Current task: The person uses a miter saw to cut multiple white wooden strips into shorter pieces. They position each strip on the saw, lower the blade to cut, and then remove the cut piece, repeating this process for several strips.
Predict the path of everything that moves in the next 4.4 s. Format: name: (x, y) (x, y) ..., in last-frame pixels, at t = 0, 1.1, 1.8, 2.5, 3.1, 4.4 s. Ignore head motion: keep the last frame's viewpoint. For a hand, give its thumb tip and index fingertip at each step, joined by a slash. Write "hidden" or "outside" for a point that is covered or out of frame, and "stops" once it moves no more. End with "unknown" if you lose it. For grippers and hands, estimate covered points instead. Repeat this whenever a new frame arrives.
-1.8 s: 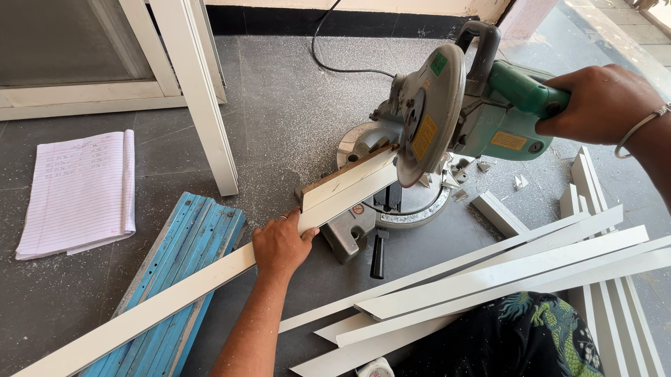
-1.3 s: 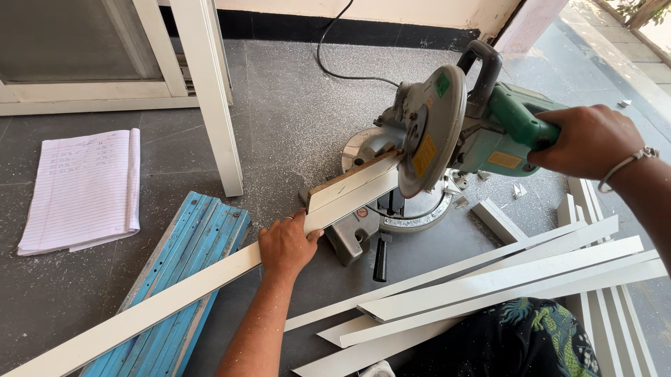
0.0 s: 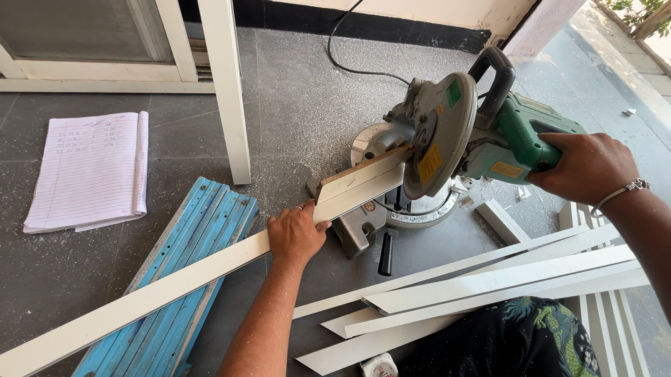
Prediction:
green miter saw head: (474, 136) (476, 141) (496, 108) (485, 126) stops
long white strip: (215, 267) (216, 265) (254, 248) (236, 256) stops
right hand: (528, 181)/(540, 151) (517, 193)/(525, 165) (567, 122)/(571, 97) (548, 154)/(549, 125) (548, 157)/(551, 127) (536, 150)/(537, 129)

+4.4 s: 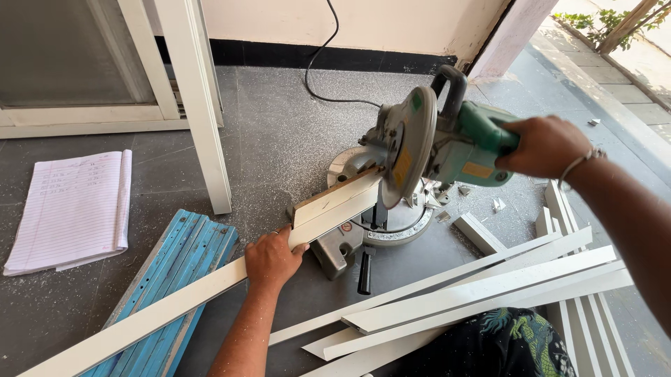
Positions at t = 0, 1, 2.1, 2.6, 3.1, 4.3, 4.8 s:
green miter saw head: (446, 143) (469, 134) hidden hidden (448, 135) (445, 135) (450, 137)
long white strip: (215, 283) (444, 304) (423, 296) stops
long white strip: hidden hidden outside outside outside (185, 298) (207, 291)
left hand: (307, 244)/(291, 226) (486, 301)/(472, 265) outside outside outside (201, 308)/(179, 283) (300, 255)/(282, 232)
right hand: (493, 165)/(493, 145) (500, 145)/(494, 128) unknown

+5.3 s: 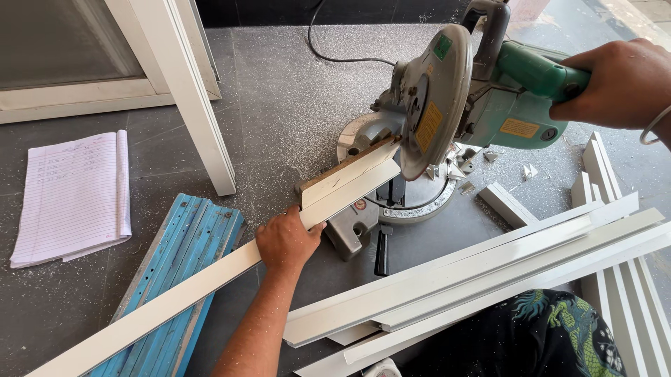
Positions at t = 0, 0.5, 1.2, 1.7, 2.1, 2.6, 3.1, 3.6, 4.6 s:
green miter saw head: (482, 99) (482, 100) (480, 104) (481, 105) (475, 107) (475, 107) (476, 102) (483, 103) (477, 113)
long white strip: (220, 273) (222, 270) (222, 270) (223, 270) (223, 269) (224, 268) (220, 271) (236, 278) (230, 280)
right hand: (561, 118)/(565, 83) (560, 119)/(564, 82) (554, 125)/(557, 89) (552, 128)/(556, 96) (547, 141)/(549, 106) (543, 144)/(547, 108) (547, 131)/(549, 100) (558, 128)/(558, 94) (538, 154)/(542, 115)

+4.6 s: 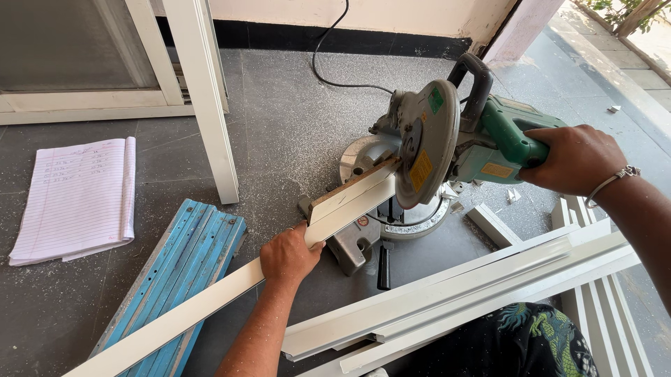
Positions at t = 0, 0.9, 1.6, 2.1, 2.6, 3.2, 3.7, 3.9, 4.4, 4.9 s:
green miter saw head: (469, 139) (468, 144) (467, 144) (466, 148) (463, 151) (461, 151) (462, 152) (460, 151) (458, 157) (470, 124)
left hand: (321, 245)/(306, 232) (320, 247)/(305, 232) (320, 248)/(305, 234) (320, 247)/(305, 232) (319, 248)/(305, 231) (318, 248)/(305, 234) (318, 248)/(303, 229) (318, 248)/(303, 232) (318, 246)/(304, 233) (275, 281)/(268, 247)
right hand: (522, 179)/(526, 145) (519, 186)/(526, 156) (518, 188)/(522, 159) (515, 194)/(520, 162) (513, 201)/(515, 169) (509, 201)/(512, 170) (508, 202)/(511, 169) (507, 202)/(510, 171) (497, 204)/(501, 179) (530, 138)/(524, 108)

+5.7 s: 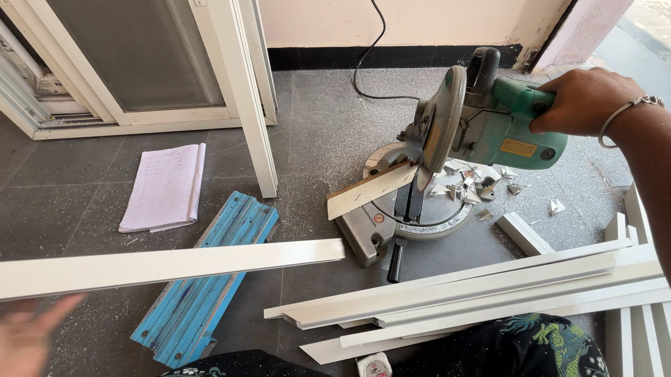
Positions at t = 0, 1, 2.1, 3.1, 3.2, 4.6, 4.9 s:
green miter saw head: (484, 121) (489, 125) (490, 134) (479, 142) (479, 144) (480, 146) (476, 150)
long white strip: (147, 268) (255, 260) (267, 257) (259, 260) stops
left hand: (13, 271)/(17, 271) (327, 242)/(312, 220) (340, 239)/(324, 218) stops
right hand: (537, 132)/(546, 106) (553, 137)/(552, 106) (560, 153)/(560, 118) (528, 181)/(537, 150) (529, 183)/(539, 152) (529, 189)/(541, 159) (524, 196)/(532, 164)

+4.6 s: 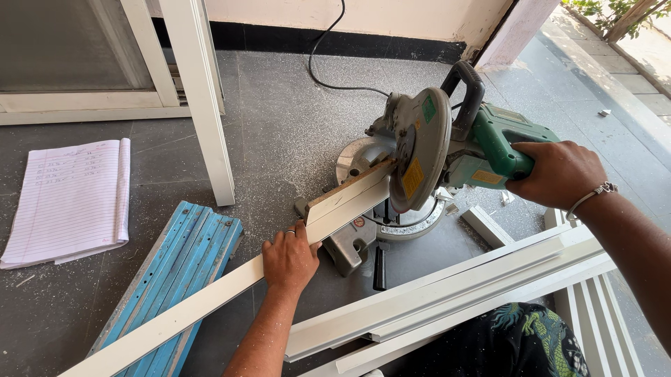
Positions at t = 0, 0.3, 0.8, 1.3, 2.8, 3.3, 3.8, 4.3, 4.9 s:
green miter saw head: (461, 147) (458, 151) (455, 154) (459, 143) (451, 128) (458, 125) stops
long white strip: (231, 285) (228, 287) (235, 283) (249, 277) (446, 324) (445, 332) stops
white and blue tape measure: (373, 374) (373, 374) (373, 374) (373, 374) (373, 374) outside (362, 372) (397, 344) (357, 328)
left hand: (316, 246)/(298, 223) (316, 246)/(298, 222) (317, 247)/(298, 224) (313, 248)/(297, 221) (341, 352)/(329, 340) outside/(378, 371) outside/(356, 348) outside/(382, 351) (329, 328)/(332, 330)
right hand: (508, 189)/(516, 160) (504, 196)/(508, 165) (502, 202)/(504, 176) (512, 176)/(516, 158) (512, 138)/(518, 114) (556, 173)/(566, 144) (405, 365)/(385, 348) (397, 336)/(388, 321) (356, 351)/(355, 321)

